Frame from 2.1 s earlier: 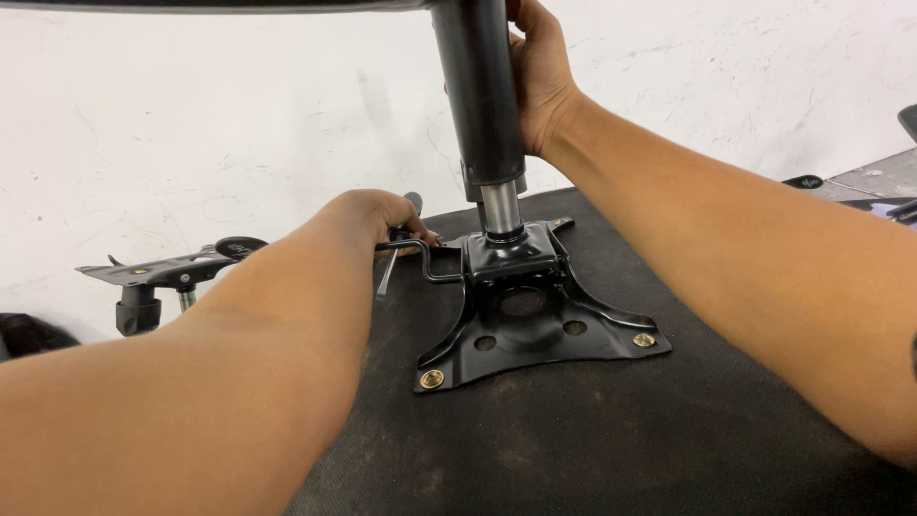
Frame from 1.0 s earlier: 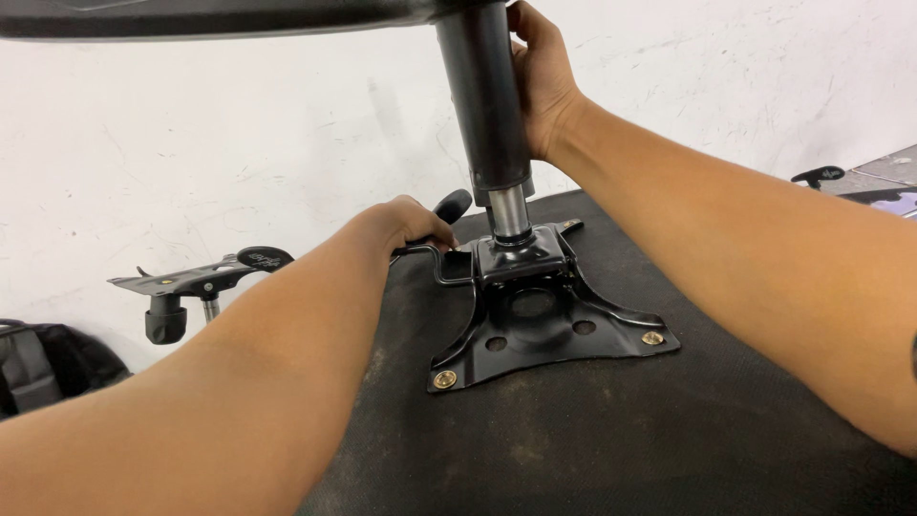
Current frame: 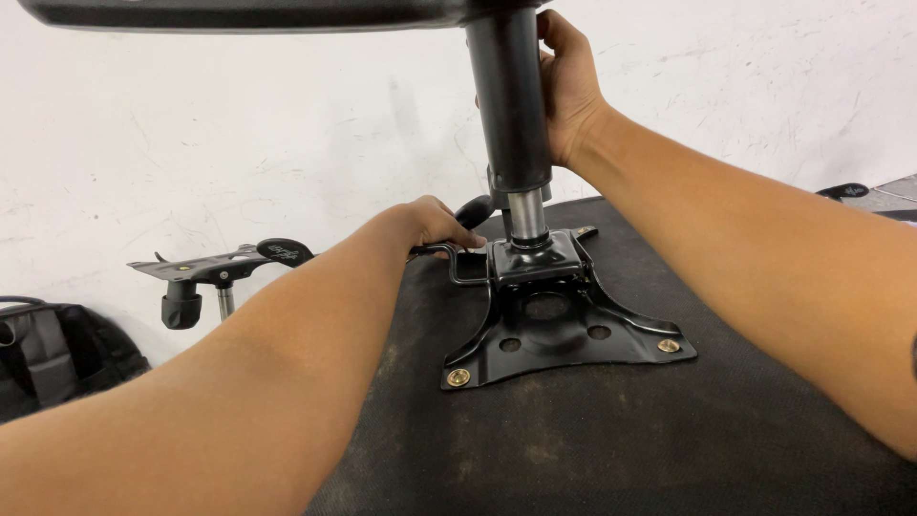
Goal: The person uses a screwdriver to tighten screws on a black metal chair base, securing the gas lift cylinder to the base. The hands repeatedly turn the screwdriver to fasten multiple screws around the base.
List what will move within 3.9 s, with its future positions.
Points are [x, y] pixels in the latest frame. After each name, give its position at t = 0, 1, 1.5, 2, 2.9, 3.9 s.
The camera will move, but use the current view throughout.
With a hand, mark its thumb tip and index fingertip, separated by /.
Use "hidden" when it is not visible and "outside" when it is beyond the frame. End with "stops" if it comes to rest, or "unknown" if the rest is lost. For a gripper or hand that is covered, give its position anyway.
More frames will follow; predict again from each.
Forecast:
left hand: [479, 247]/[462, 244] [473, 245]/[457, 238] [471, 240]/[463, 230] [474, 244]/[460, 230] [473, 240]/[458, 243] [469, 232]/[458, 237]

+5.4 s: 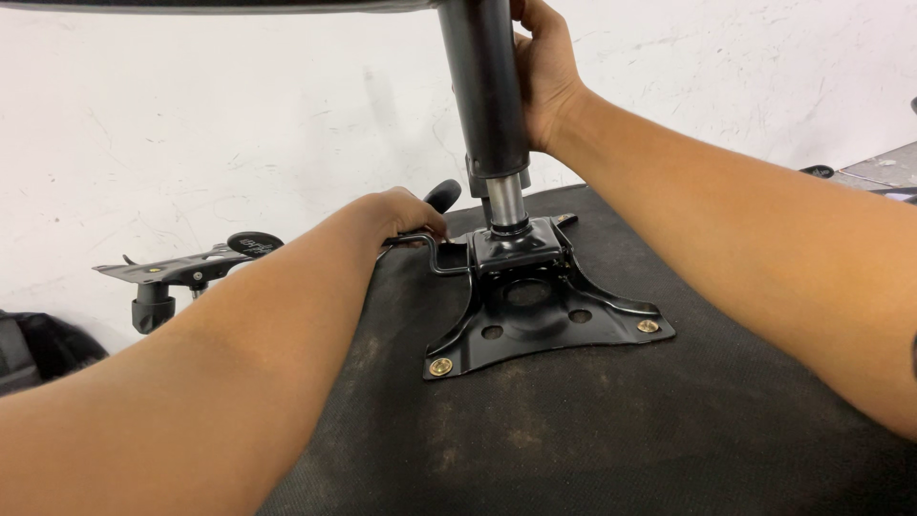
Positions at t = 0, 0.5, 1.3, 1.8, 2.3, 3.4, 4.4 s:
black-handled screwdriver: [421, 214] [425, 213] [426, 211] [427, 210] [383, 133] [369, 137] [392, 143]
left hand: [447, 233]/[438, 235] [448, 233]/[443, 233] [446, 235]/[445, 225] [444, 230]/[444, 219] [404, 117]/[376, 122] [338, 115]/[367, 112] [389, 106]/[380, 117]
right hand: outside/[481, 44] outside/[477, 43] outside/[480, 46] outside/[481, 48] [475, 48]/[460, 75] [497, 129]/[503, 145] [498, 129]/[504, 145]

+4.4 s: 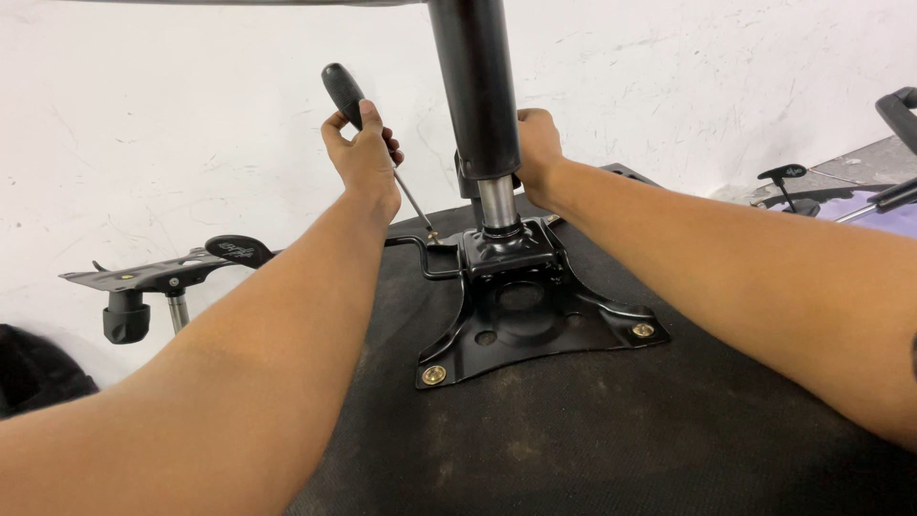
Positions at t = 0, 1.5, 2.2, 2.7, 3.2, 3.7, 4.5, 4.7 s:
black-handled screwdriver: [372, 140] [383, 146] [384, 141] [374, 142] [371, 145] [370, 147] [385, 156] [383, 159]
brass screw: [433, 235] [434, 235] [435, 236] [432, 233] [432, 234] [435, 234] [441, 250] [429, 254]
left hand: [369, 102]/[359, 114] [374, 117]/[382, 128] [384, 119]/[388, 129] [362, 122]/[378, 124] [356, 113]/[370, 127] [367, 126]/[372, 137] [396, 145]/[386, 158] [398, 151]/[381, 162]
right hand: [483, 127]/[489, 143] [483, 120]/[489, 141] [484, 121]/[492, 141] [484, 118]/[491, 139] [481, 117]/[491, 139] [473, 112]/[476, 124] [523, 4]/[502, 47] [531, 5]/[509, 44]

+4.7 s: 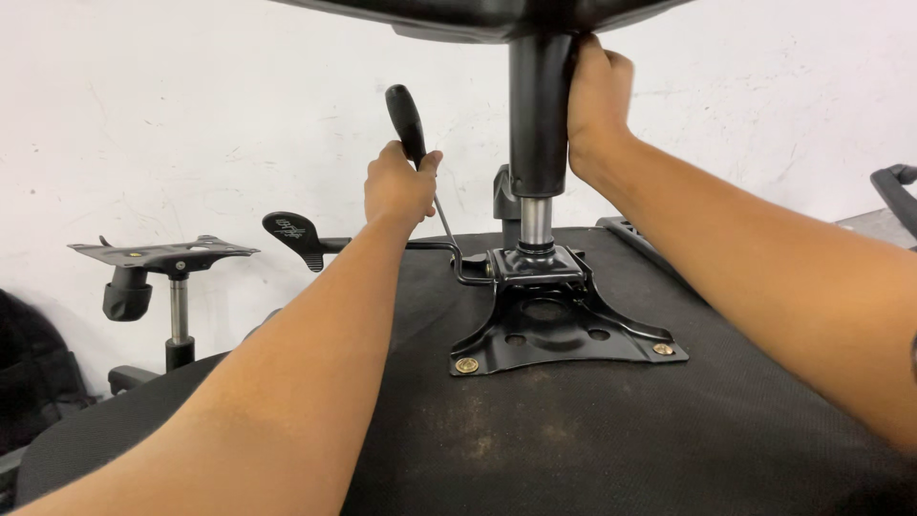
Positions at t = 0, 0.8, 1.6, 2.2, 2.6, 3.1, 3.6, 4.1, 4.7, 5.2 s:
black-handled screwdriver: [421, 162] [408, 150] [399, 152] [425, 166] [426, 159] [436, 131] [435, 130] [468, 186] [460, 170] [457, 175]
brass screw: [456, 258] hidden hidden hidden hidden hidden hidden [423, 221] [423, 203] hidden
small metal washer: hidden hidden hidden hidden hidden hidden hidden [428, 220] [418, 232] [411, 242]
left hand: [437, 156]/[419, 165] [420, 141]/[410, 137] [408, 138]/[403, 138] [427, 153]/[420, 150] [429, 149]/[421, 142] [278, 24]/[294, 59] [184, 243]/[193, 225] [253, 229]/[272, 226] [413, 199]/[397, 198] [416, 201]/[401, 202]
right hand: [587, 36]/[561, 70] [467, 213]/[464, 217] [466, 242]/[476, 241] [458, 244]/[472, 243] [432, 229]/[455, 238] [402, 180]/[412, 215] [391, 169]/[398, 210] [436, 172]/[412, 192] [444, 161]/[428, 169] [425, 161]/[416, 176]

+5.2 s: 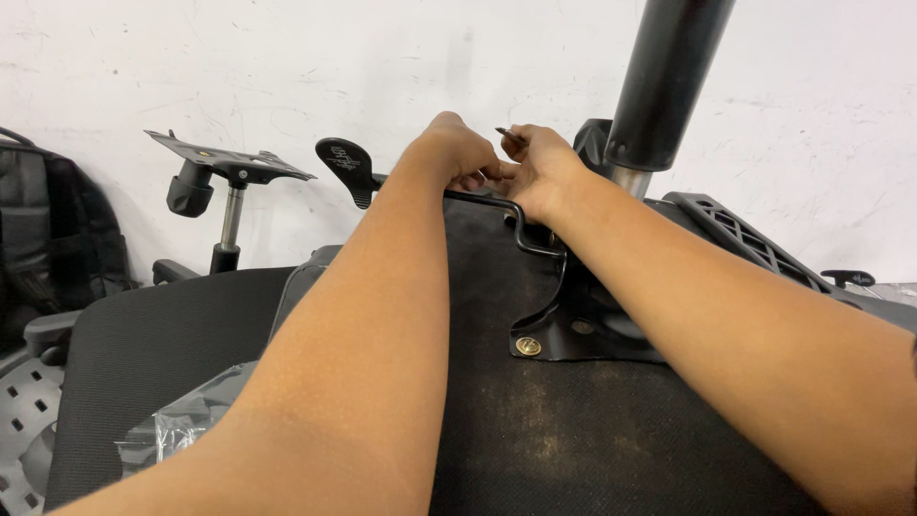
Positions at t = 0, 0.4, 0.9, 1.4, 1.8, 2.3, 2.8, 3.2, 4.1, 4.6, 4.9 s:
black-handled screwdriver: [545, 152] [569, 129] [574, 121] [562, 117] [549, 102] [549, 105] [549, 104] [542, 105] [530, 107] [521, 94] [521, 99]
left hand: [499, 169]/[483, 167] [502, 177]/[505, 182] [495, 197]/[500, 209] [501, 209]/[500, 218] [510, 204]/[508, 217] [515, 205]/[512, 216] [513, 210]/[507, 215] [513, 210]/[508, 214] [523, 209]/[505, 220] [523, 204]/[513, 212] [515, 197]/[522, 206]
right hand: [515, 130]/[503, 144] [542, 127]/[516, 149] [528, 148]/[522, 143] [526, 154]/[516, 150] [537, 151]/[560, 117] [536, 152]/[570, 103] [534, 145]/[573, 103] [535, 139]/[575, 99] [518, 134]/[554, 91] [499, 115]/[534, 73] [495, 104]/[519, 93]

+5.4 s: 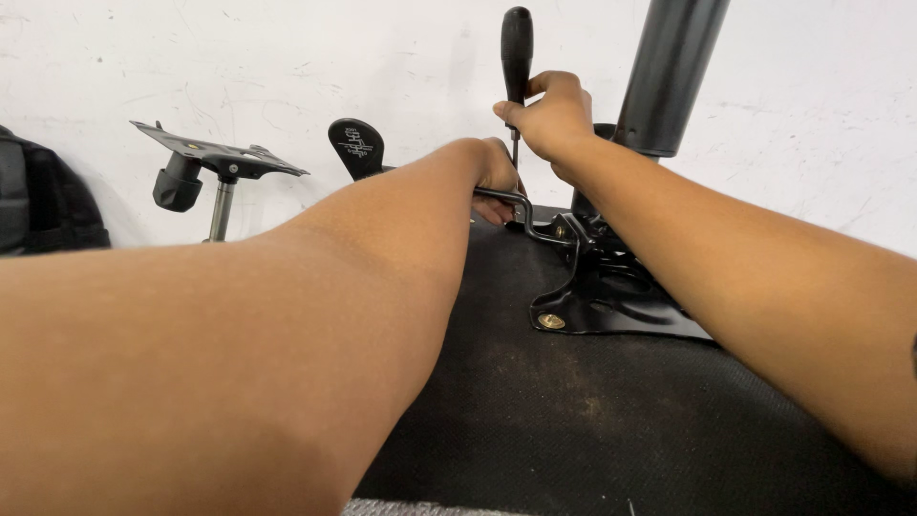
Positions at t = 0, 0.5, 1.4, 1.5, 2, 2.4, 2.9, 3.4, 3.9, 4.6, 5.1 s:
black-handled screwdriver: [516, 105] [518, 102] [522, 104] [522, 102] [520, 97] [526, 96] [527, 94] [534, 94] [531, 95] [519, 98] [526, 94]
left hand: [514, 198]/[520, 203] [531, 186]/[509, 204] [514, 214]/[505, 217] [515, 212]/[506, 216] [505, 209]/[510, 214] [508, 208]/[509, 214] [519, 209]/[513, 214] [518, 207]/[515, 211] [511, 208]/[513, 213] [508, 207]/[513, 214] [528, 190]/[520, 200]
right hand: [499, 109]/[523, 96] [506, 109]/[519, 104] [518, 108]/[532, 86] [516, 106]/[531, 79] [503, 103]/[515, 110] [508, 102]/[523, 110] [512, 104]/[539, 90] [522, 100]/[546, 77] [517, 101]/[544, 74] [501, 107]/[521, 108] [493, 106]/[527, 104]

